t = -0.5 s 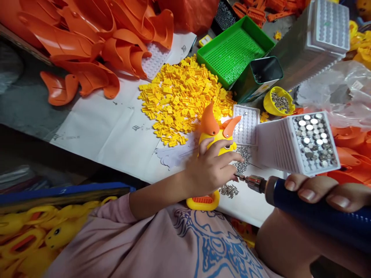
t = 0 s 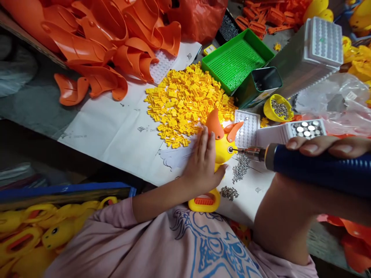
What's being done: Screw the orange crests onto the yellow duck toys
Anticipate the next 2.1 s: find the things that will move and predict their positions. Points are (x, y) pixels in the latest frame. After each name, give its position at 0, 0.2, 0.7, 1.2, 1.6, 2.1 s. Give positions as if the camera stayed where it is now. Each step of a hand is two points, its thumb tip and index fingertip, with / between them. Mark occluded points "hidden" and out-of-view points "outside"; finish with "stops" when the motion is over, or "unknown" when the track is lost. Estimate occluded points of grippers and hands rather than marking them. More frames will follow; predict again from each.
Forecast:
yellow duck toy with orange crest: (216, 161) (215, 160) (215, 161) (214, 161) (211, 166) (186, 190)
blue electric screwdriver: (316, 167) (304, 147) (289, 154) (304, 139) outside outside
left hand: (229, 166)/(214, 132) (228, 165)/(216, 133) (228, 165)/(214, 133) (226, 164)/(215, 133) (219, 165)/(204, 133) (179, 167)/(226, 145)
right hand: outside/(337, 156) outside/(311, 126) (341, 147)/(286, 135) unknown

